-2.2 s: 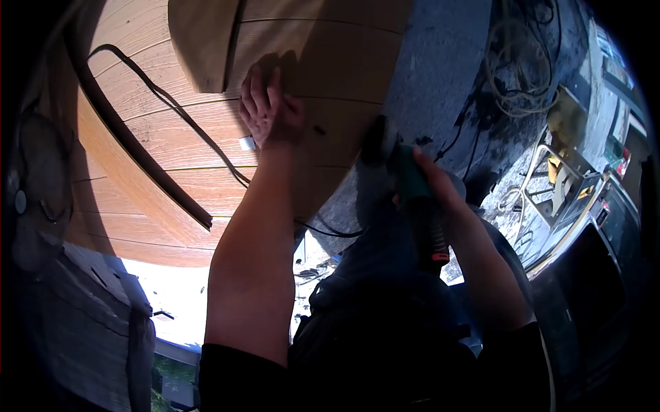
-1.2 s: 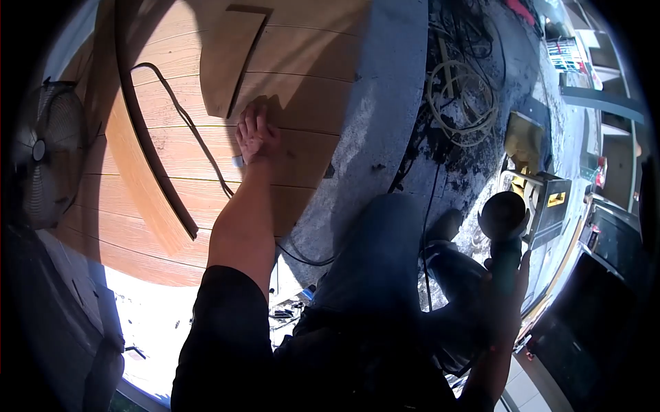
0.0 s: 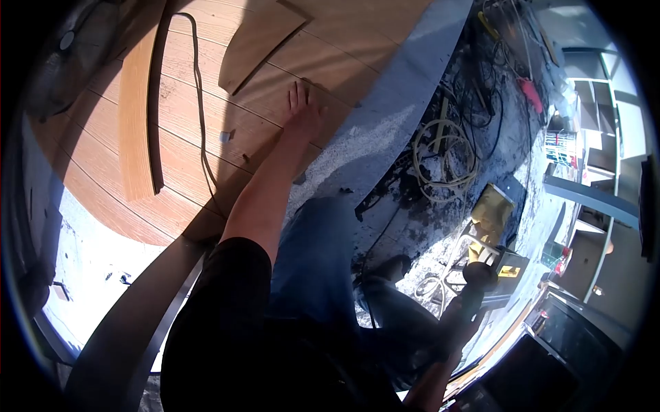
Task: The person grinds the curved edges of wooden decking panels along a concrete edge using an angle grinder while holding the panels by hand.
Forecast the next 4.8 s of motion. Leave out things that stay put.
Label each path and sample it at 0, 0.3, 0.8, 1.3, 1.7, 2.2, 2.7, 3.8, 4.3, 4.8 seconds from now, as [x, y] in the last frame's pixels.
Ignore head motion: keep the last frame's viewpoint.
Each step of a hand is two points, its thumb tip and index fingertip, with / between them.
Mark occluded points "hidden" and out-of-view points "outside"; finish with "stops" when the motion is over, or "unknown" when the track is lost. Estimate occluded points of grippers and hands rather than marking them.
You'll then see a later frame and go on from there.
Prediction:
green and black angle grinder: [465, 304] [465, 299] [385, 171] [383, 144] [378, 142] [373, 151] [391, 126] [374, 149] [376, 143] [358, 170]
left hand: [326, 113]/[317, 92] [366, 184]/[374, 172] [290, 89]/[283, 69] stops
right hand: [491, 307]/[466, 295] [487, 301]/[465, 289] [407, 151]/[378, 163] [391, 118]/[372, 134] [385, 116]/[366, 135] [380, 122]/[364, 144] [395, 101]/[379, 119] [379, 121]/[363, 140] [380, 116]/[364, 138] [364, 139]/[351, 166]

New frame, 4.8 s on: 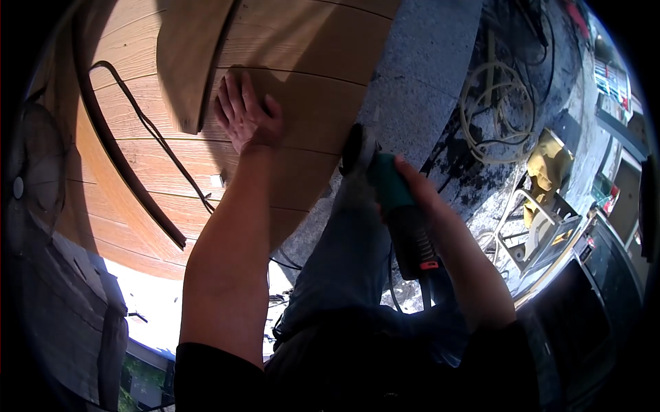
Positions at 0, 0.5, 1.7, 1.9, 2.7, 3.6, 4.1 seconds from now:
green and black angle grinder: [394, 197] [400, 184] [409, 169] [394, 189] [380, 206] [376, 208] [357, 235]
right hand: [397, 156]/[385, 180] [407, 144]/[387, 167] [412, 124]/[390, 150] [398, 151]/[378, 177] [386, 166]/[366, 188] [381, 169]/[365, 188] [364, 200]/[349, 221]

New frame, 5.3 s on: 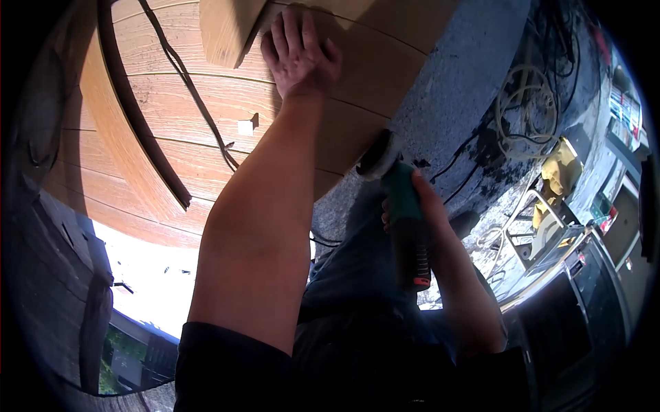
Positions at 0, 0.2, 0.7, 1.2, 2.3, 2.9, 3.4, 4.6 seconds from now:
green and black angle grinder: [403, 206] [400, 223] [483, 298] [483, 357] [520, 323] [530, 103] [518, 35] [519, 25]
left hand: [329, 42]/[307, 11] [329, 42]/[306, 12] [327, 42]/[301, 12] [332, 89]/[315, 50] unknown
right hand: [416, 168]/[391, 191] [413, 186]/[386, 209] [511, 290]/[479, 281] [496, 367]/[481, 354] [533, 332]/[527, 309] [555, 81]/[517, 78] [527, 14]/[499, 21] [516, 1]/[496, 16]

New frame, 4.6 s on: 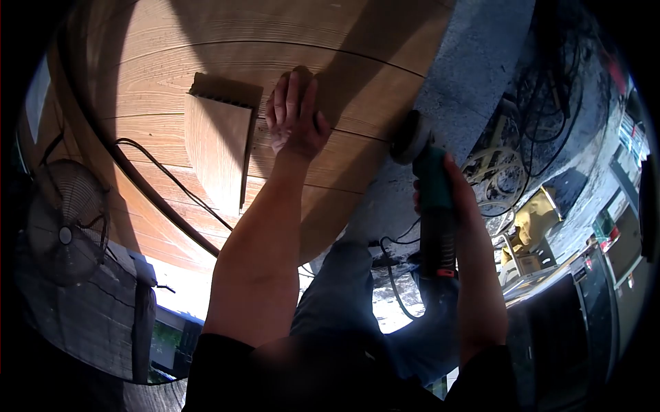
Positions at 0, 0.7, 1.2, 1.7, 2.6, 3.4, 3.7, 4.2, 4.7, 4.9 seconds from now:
green and black angle grinder: [434, 192] [443, 179] [428, 197] [424, 200] [442, 177] [431, 192] [416, 209] [414, 218] [410, 250] [433, 289]
right hand: [447, 155]/[420, 172] [456, 140]/[429, 158] [441, 159]/[415, 177] [438, 163]/[413, 181] [455, 134]/[429, 157] [444, 154]/[418, 173] [430, 173]/[405, 191] [426, 182]/[402, 200] [427, 219]/[401, 232] [452, 268]/[424, 270]

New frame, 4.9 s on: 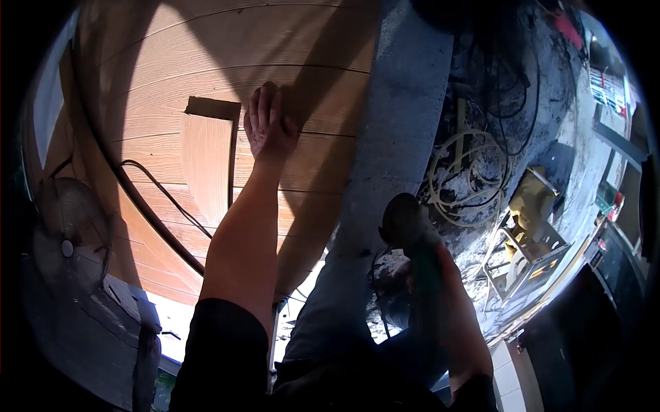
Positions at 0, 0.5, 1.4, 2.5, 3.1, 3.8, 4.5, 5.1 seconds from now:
green and black angle grinder: [425, 270] [425, 330] [391, 372] [391, 360] [393, 350] [407, 340] [403, 352] [406, 348]
left hand: [287, 118]/[280, 91] [371, 110]/[375, 93] [278, 287]/[272, 278] [278, 288]/[272, 281] [277, 287]/[271, 279] [281, 287]/[277, 280] [307, 290]/[288, 283] [297, 295]/[281, 288]
right hand: [438, 241]/[411, 253] [449, 319]/[422, 318] [402, 376]/[389, 364] [393, 365]/[387, 356] [392, 356]/[392, 342] [410, 343]/[405, 334] [400, 347]/[399, 335] [405, 352]/[402, 341]

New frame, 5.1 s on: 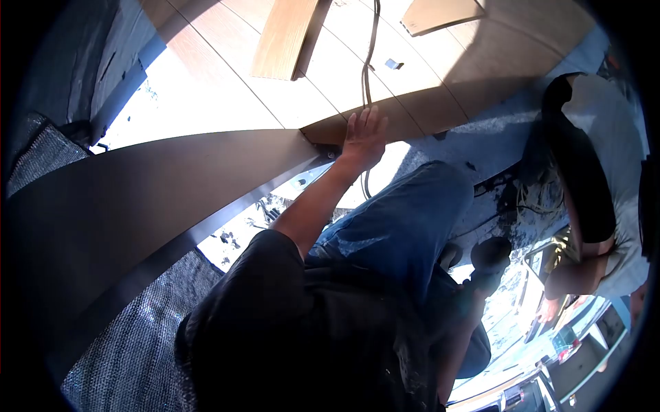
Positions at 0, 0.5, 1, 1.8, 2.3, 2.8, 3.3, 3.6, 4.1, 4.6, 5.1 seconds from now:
green and black angle grinder: [473, 290] [469, 287] [471, 287] [472, 282] [463, 276] [463, 277] [457, 280] [460, 277] [459, 276] stops
left hand: [383, 145]/[383, 117] [364, 144]/[342, 119] [344, 140]/[321, 134] [360, 100]/[344, 81] [357, 97]/[344, 78] stops
right hand: [476, 292]/[467, 282] [473, 285]/[464, 278] [475, 286]/[466, 277] [470, 284]/[471, 272] [464, 278]/[462, 273] [460, 274]/[462, 264] [457, 273]/[461, 264] stops

